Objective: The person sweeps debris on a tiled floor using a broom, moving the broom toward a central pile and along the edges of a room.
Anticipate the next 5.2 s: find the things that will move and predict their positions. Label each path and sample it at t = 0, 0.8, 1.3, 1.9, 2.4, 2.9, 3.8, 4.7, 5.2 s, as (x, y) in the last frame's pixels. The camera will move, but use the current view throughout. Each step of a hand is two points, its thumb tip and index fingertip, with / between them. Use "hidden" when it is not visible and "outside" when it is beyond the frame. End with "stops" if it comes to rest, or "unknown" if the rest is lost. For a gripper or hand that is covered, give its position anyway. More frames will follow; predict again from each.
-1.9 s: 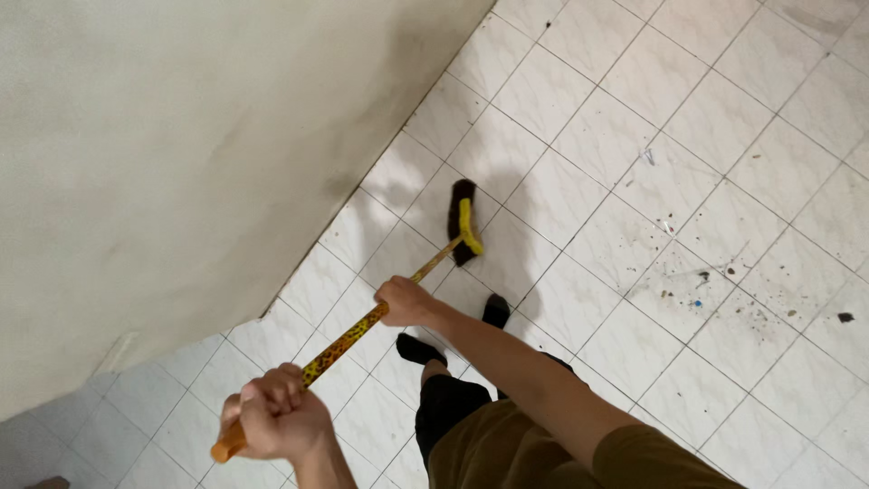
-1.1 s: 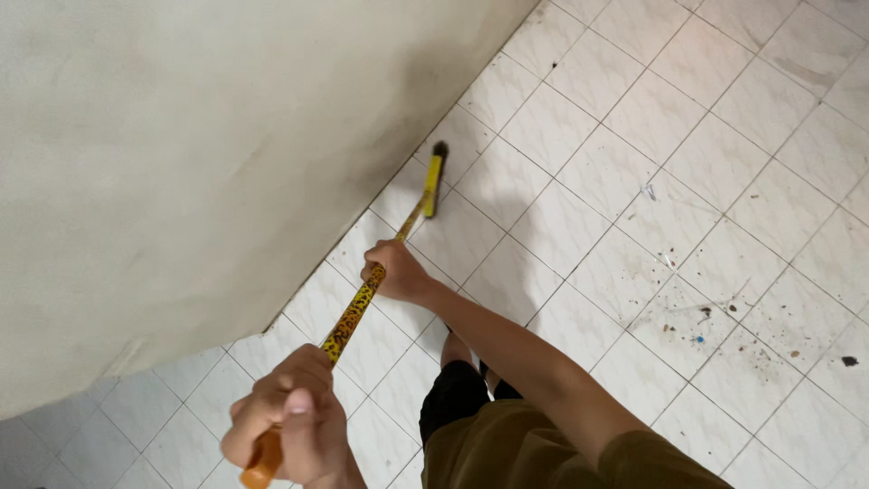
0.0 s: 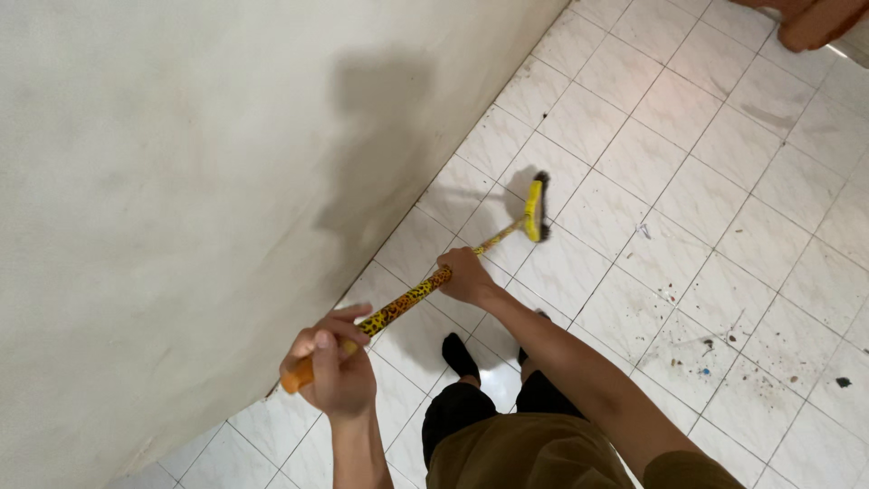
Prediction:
broom with leopard-print handle and yellow head: (429, 285) (498, 274) (469, 255) (518, 260) (501, 233) (490, 234) (479, 210) (542, 189) (489, 169)
left hand: (323, 329)/(340, 354) (442, 271)/(447, 305) (482, 300)/(470, 342) (466, 250)/(469, 285) (481, 293)/(452, 325) (450, 220)/(446, 267) (515, 213)/(491, 257) (477, 180)/(482, 217) (542, 150)/(525, 183)
right hand: (441, 282)/(449, 280) (497, 277)/(507, 277) (443, 248)/(457, 252) (514, 269)/(522, 267) (475, 241)/(490, 243) (475, 247)/(487, 246) (448, 217)/(463, 220) (522, 199)/(535, 201) (460, 182)/(477, 189)

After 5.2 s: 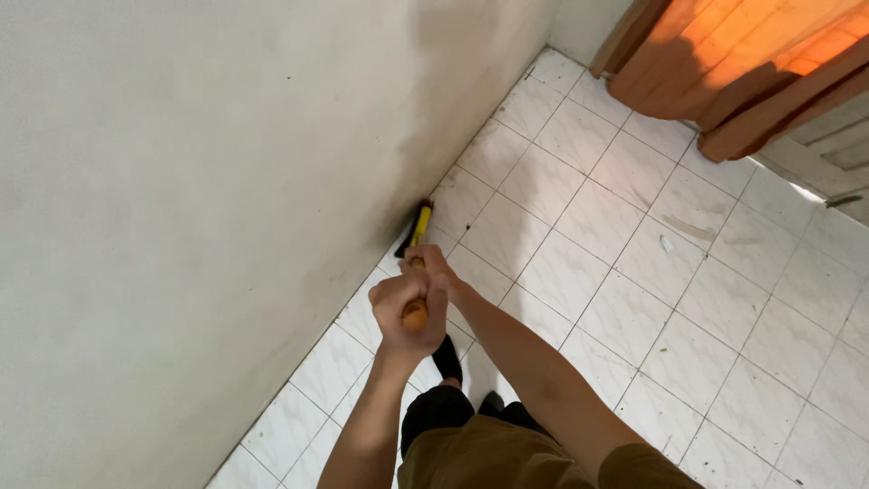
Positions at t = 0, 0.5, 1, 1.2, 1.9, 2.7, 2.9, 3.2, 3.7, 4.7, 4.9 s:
broom with leopard-print handle and yellow head: (415, 264) (413, 267) (428, 267) (444, 273) (457, 259) (487, 250) (466, 223) (457, 223) (450, 200) (440, 192) (451, 196)
left hand: (439, 275)/(423, 307) (305, 251)/(302, 297) (438, 288)/(424, 320) (393, 258)/(385, 304) (481, 285)/(460, 320) (398, 273)/(392, 310) (485, 261)/(458, 291) (482, 237)/(465, 265) (398, 227)/(380, 253) (424, 223)/(406, 239) (485, 199)/(466, 224)
right hand: (403, 260)/(420, 266) (427, 268)/(434, 272) (416, 262)/(434, 264) (442, 280)/(452, 280) (429, 257)/(444, 261) (477, 258)/(485, 256) (441, 223)/(456, 227) (434, 230)/(447, 233) (437, 205)/(450, 210) (422, 200)/(438, 206) (424, 208)/(438, 209)

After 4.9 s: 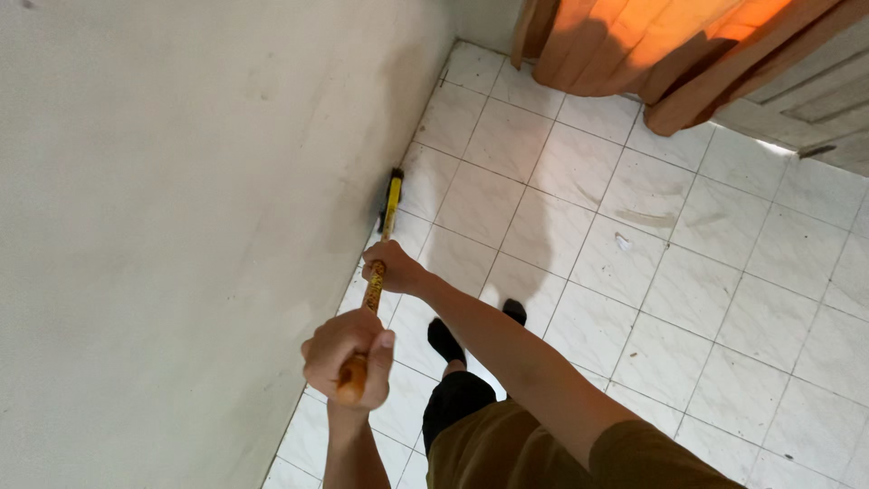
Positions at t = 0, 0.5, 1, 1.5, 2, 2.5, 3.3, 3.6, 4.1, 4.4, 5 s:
broom with leopard-print handle and yellow head: (375, 280) (440, 277) (370, 274) (380, 261) (378, 237) (378, 246) (445, 227) (456, 238) (468, 237) (478, 219) (385, 223)
left hand: (380, 324)/(365, 354) (336, 297)/(330, 336) (360, 384)/(347, 399) (285, 282)/(277, 328) (361, 288)/(333, 327) (244, 301)/(228, 343) (364, 235)/(350, 284) (454, 339)/(424, 379) (408, 250)/(401, 304) (364, 242)/(367, 278) (370, 246)/(357, 294)
right hand: (366, 273)/(381, 272) (448, 276)/(455, 277) (358, 264)/(368, 267) (395, 260)/(403, 260) (373, 224)/(383, 227) (391, 237)/(401, 240) (441, 232)/(449, 232) (424, 233)/(440, 236) (458, 243)/(468, 243) (474, 226)/(481, 225) (372, 221)/(386, 222)

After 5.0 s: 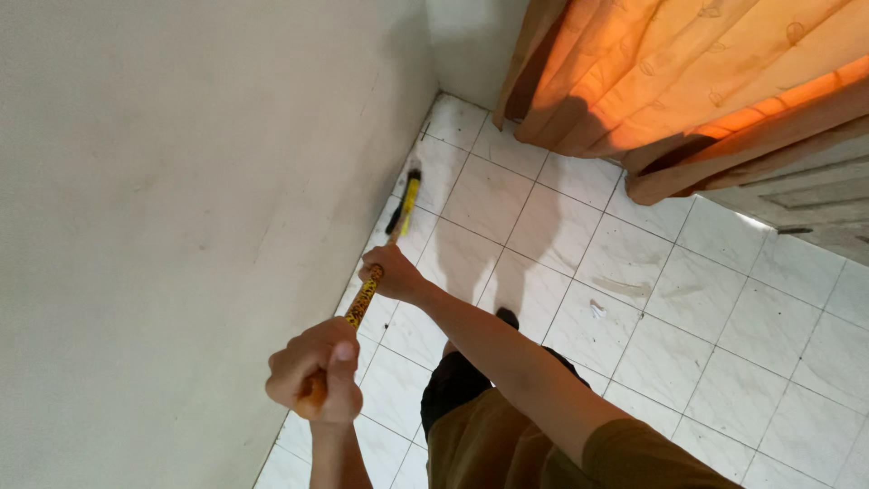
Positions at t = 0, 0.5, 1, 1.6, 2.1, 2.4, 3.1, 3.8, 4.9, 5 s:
broom with leopard-print handle and yellow head: (369, 287) (413, 254) (437, 232) (437, 221) (436, 221) (424, 219) (417, 216) (495, 219) (618, 262) (611, 261)
left hand: (344, 331)/(330, 374) (292, 270)/(280, 315) (450, 283)/(432, 307) (416, 305)/(386, 328) (381, 240)/(357, 259) (373, 286)/(339, 308) (358, 244)/(342, 252) (454, 233)/(430, 245) (644, 322)/(610, 315) (633, 293)/(604, 288)
right hand: (361, 274)/(375, 275) (420, 252)/(431, 256) (420, 217)/(435, 220) (422, 218)/(429, 222) (433, 223)/(438, 224) (414, 212)/(423, 219) (414, 214)/(423, 219) (483, 223)/(486, 223) (576, 239)/(587, 253) (575, 243)/(584, 256)

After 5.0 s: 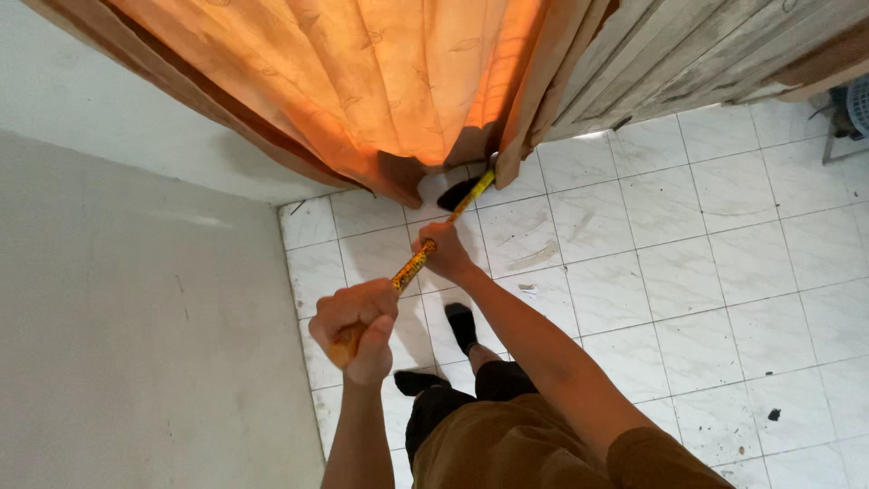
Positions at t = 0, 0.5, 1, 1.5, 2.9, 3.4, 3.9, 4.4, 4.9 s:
broom with leopard-print handle and yellow head: (420, 259) (357, 292) (216, 467) (243, 449) outside outside outside (293, 484) (319, 417)
left hand: (388, 321)/(364, 333) (201, 390)/(201, 410) outside outside outside outside outside outside outside
right hand: (415, 242)/(429, 248) (374, 280)/(383, 279) (242, 427)/(260, 417) (289, 400)/(293, 396) outside outside outside (327, 426)/(333, 419) (354, 372)/(363, 369)

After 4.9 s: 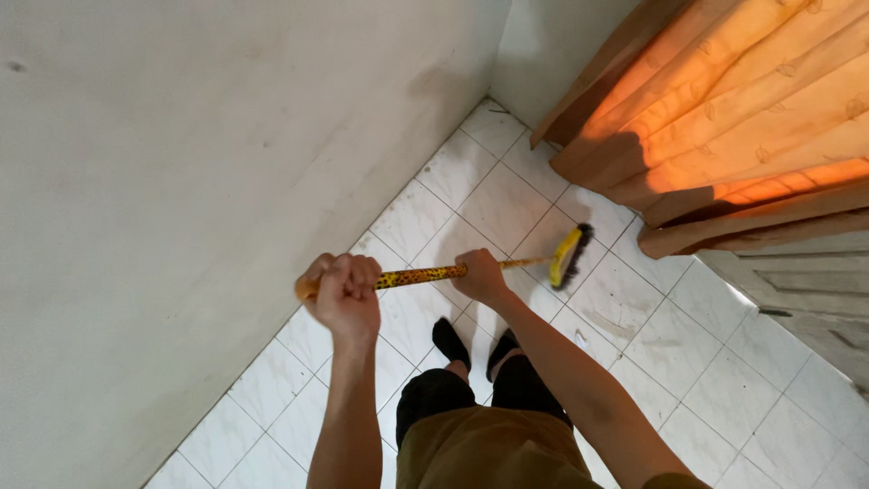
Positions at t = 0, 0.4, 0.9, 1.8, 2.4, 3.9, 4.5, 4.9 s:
broom with leopard-print handle and yellow head: (444, 273) (426, 214) (485, 225) (572, 216) (603, 227) (662, 257) (600, 378) (693, 399)
left hand: (344, 262)/(334, 294) (439, 240)/(417, 269) (409, 190)/(390, 218) (549, 167)/(523, 188) (624, 176)/(603, 195) (745, 91)/(675, 135) (759, 363)/(715, 343) (847, 463)/(791, 434)
right hand: (456, 273)/(465, 278) (410, 205)/(426, 209) (479, 238)/(486, 243) (541, 226)/(549, 230) (564, 241)/(571, 246) (611, 254)/(612, 255) (558, 357)/(552, 359) (644, 346)/(640, 351)

